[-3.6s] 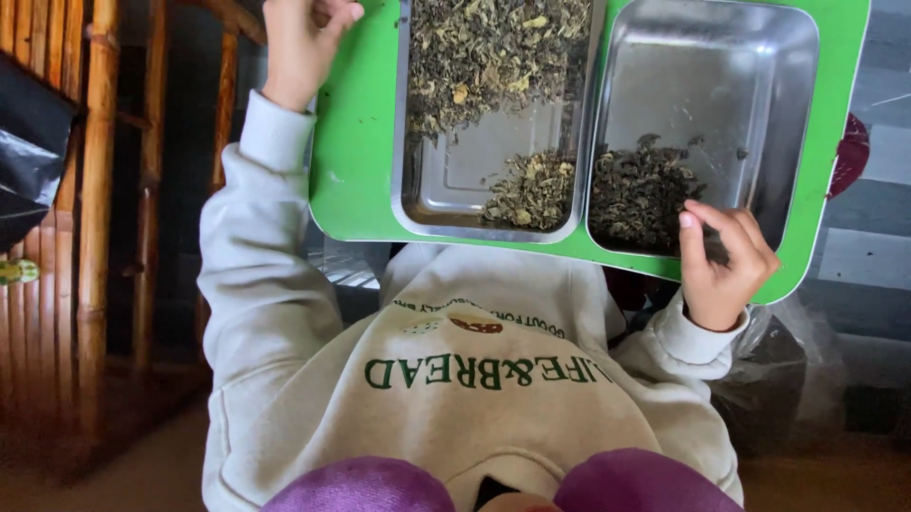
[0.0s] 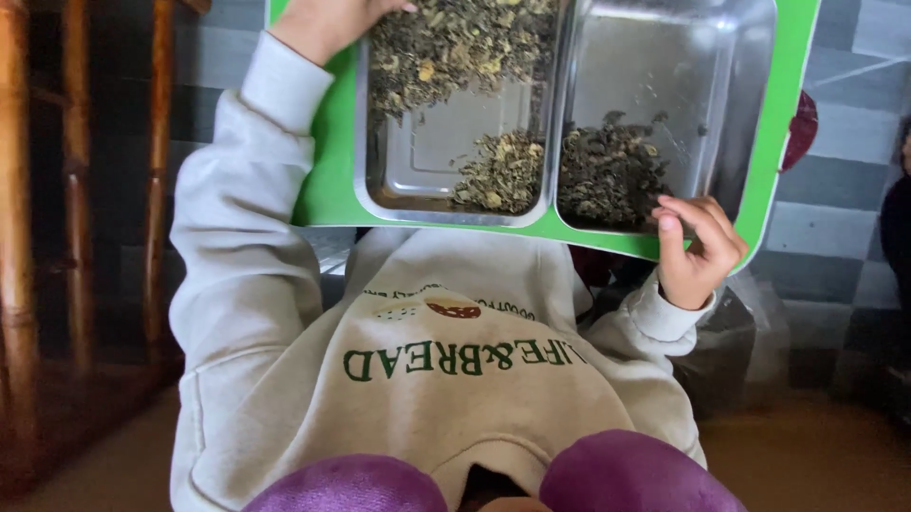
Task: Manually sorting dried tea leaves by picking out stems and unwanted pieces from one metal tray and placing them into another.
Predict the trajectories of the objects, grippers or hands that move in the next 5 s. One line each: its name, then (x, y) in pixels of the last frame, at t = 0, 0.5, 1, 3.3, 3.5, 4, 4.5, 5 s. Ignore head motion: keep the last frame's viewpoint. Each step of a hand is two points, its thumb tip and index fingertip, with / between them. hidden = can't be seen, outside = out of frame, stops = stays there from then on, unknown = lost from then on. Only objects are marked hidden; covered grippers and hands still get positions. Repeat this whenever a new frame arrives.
small handful of dried tea leaves: hidden hidden (334, 4) (442, 44) (498, 151) (503, 164) (506, 163) (509, 172)
right hand: (665, 209)/(662, 199) (732, 230)/(718, 217) (690, 198)/(672, 193) (830, 208)/(811, 206) (544, 209)/(566, 174) (512, 192)/(514, 181) (652, 156)/(657, 138) (511, 192)/(514, 173)

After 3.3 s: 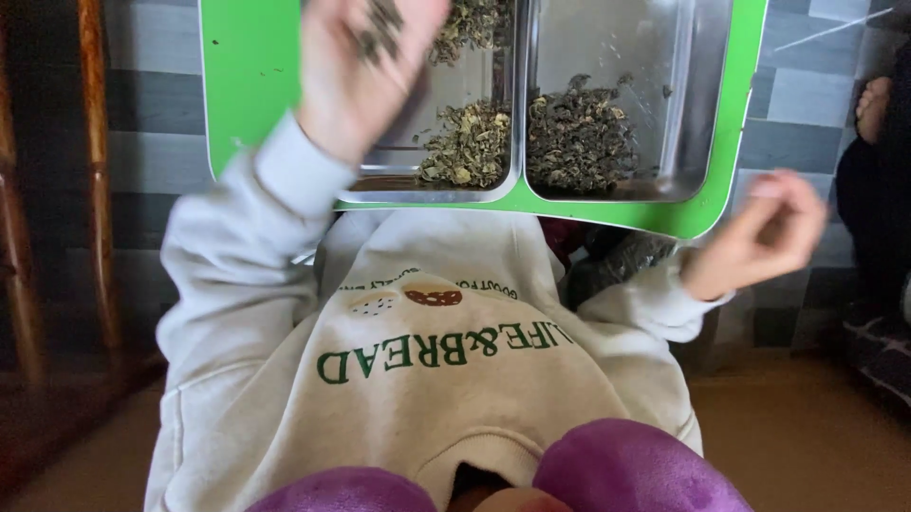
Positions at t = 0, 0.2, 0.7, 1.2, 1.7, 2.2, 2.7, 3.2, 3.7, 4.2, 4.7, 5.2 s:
small handful of dried tea leaves: (379, 28) (450, 144) (457, 157) (460, 155) (464, 164) (466, 166) (462, 158) (474, 172) (473, 178) (473, 192) stops
left hand: outside (427, 78)/(492, 64) (426, 110)/(488, 80) (413, 104)/(482, 73) (422, 113)/(489, 84) (433, 112)/(501, 90) (421, 104)/(493, 81) (435, 109)/(513, 101) (437, 112)/(523, 112) (443, 122)/(525, 121) stops
right hand: (781, 186)/(764, 185) (501, 203)/(521, 166) (466, 187)/(467, 175) (608, 142)/(613, 123) (467, 187)/(467, 166) (516, 167)/(517, 155) (623, 153)/(619, 129) (501, 156)/(489, 143) (522, 134)/(515, 116) (485, 172)/(485, 164) (488, 178)/(486, 169) (492, 177)/(488, 174)

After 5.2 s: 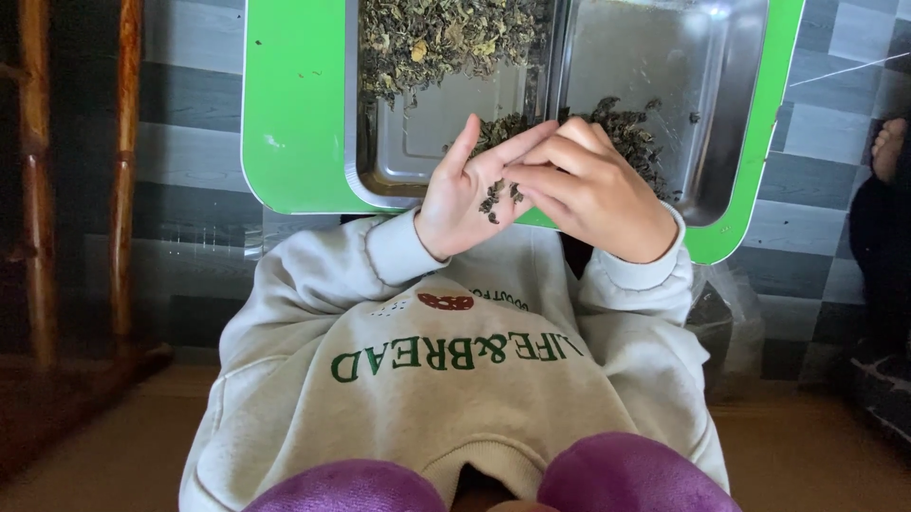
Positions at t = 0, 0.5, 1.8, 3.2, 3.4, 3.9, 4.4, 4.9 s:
small handful of dried tea leaves: (498, 198) (500, 198) (491, 190) (497, 172) (488, 165) (491, 163) (498, 160) hidden
left hand: (470, 121)/(556, 127) (474, 124)/(556, 133) (467, 119)/(549, 118) (460, 116)/(537, 111) (450, 117)/(519, 100) (439, 117)/(507, 92) (455, 122)/(519, 100) (528, 171)/(564, 123)
right hand: (518, 180)/(514, 177) (518, 172)/(508, 164) (510, 194)/(503, 180) (520, 217)/(524, 198) (467, 218)/(477, 203) (548, 187)/(553, 194) (486, 191)/(497, 200) (624, 181)/(628, 180)

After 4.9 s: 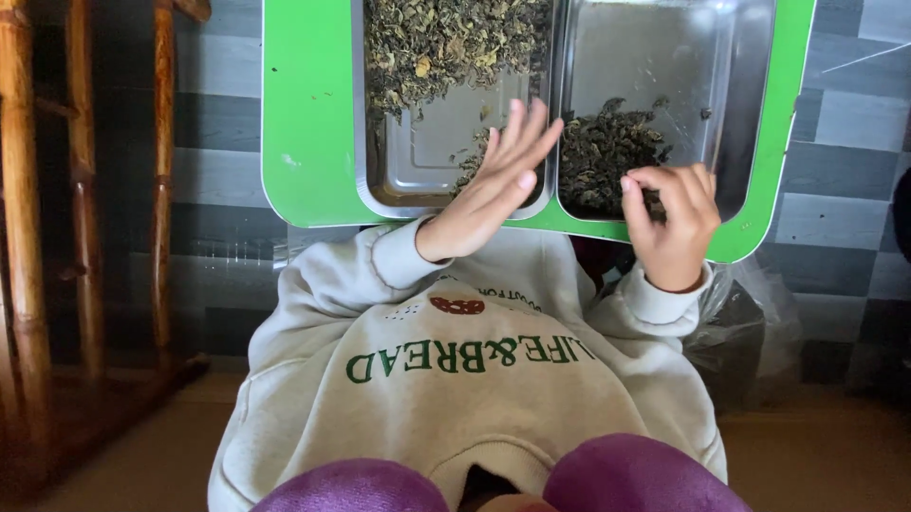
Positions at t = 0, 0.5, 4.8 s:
left hand: (526, 173)/(562, 124) (435, 127)/(434, 87) outside
right hand: (627, 179)/(632, 177) (539, 305)/(550, 297) (574, 287)/(571, 276)

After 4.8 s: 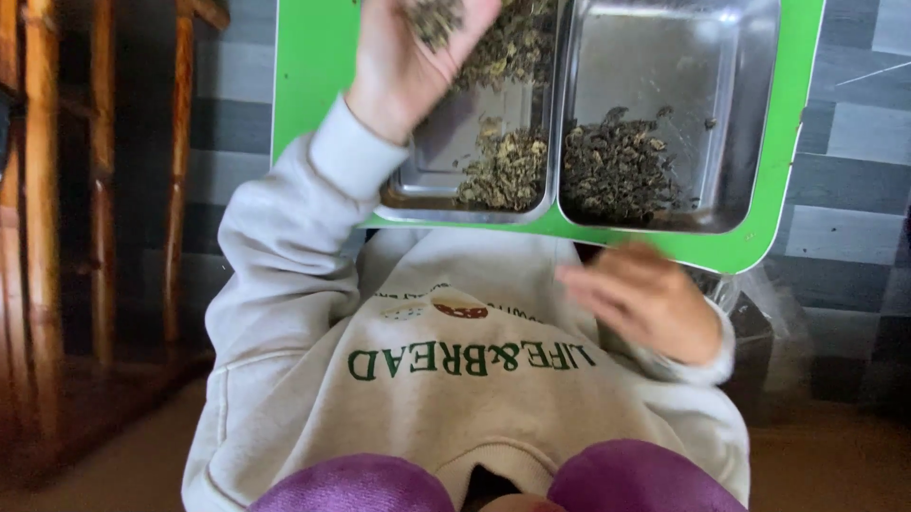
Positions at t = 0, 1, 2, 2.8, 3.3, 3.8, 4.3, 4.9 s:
handful of greenish dried tea leaves: (434, 20) (489, 195) (487, 184) (482, 179) (489, 185) stops
left hand: outside (475, 150)/(527, 148) (472, 137)/(534, 132) (451, 130)/(522, 121) (450, 133)/(530, 131) (459, 134)/(537, 137) (452, 129)/(533, 128) (460, 138)/(536, 132)
right hand: (572, 294)/(570, 283) (520, 171)/(518, 171) (596, 187)/(597, 180) (632, 194)/(636, 190) (520, 190)/(505, 182) (530, 190)/(522, 181) (567, 197)/(569, 189) (505, 201)/(503, 188)

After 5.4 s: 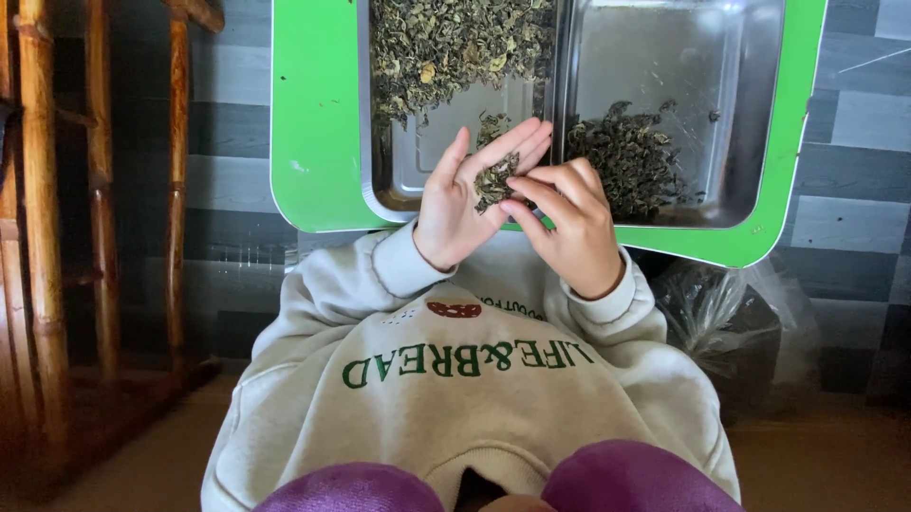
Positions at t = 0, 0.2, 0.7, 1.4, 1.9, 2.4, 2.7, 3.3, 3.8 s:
left hand: (462, 132)/(536, 123) (467, 135)/(541, 127) (470, 136)/(548, 132) (476, 134)/(556, 136) (471, 132)/(547, 129) (470, 136)/(535, 122) (469, 138)/(533, 122) (470, 137)/(535, 124) (471, 130)/(534, 116)
right hand: (508, 199)/(510, 179) (509, 194)/(509, 180) (514, 191)/(511, 189) (563, 183)/(565, 181) (528, 205)/(528, 199) (479, 207)/(483, 191) (485, 207)/(483, 195) (484, 207)/(477, 192) (489, 201)/(485, 187)

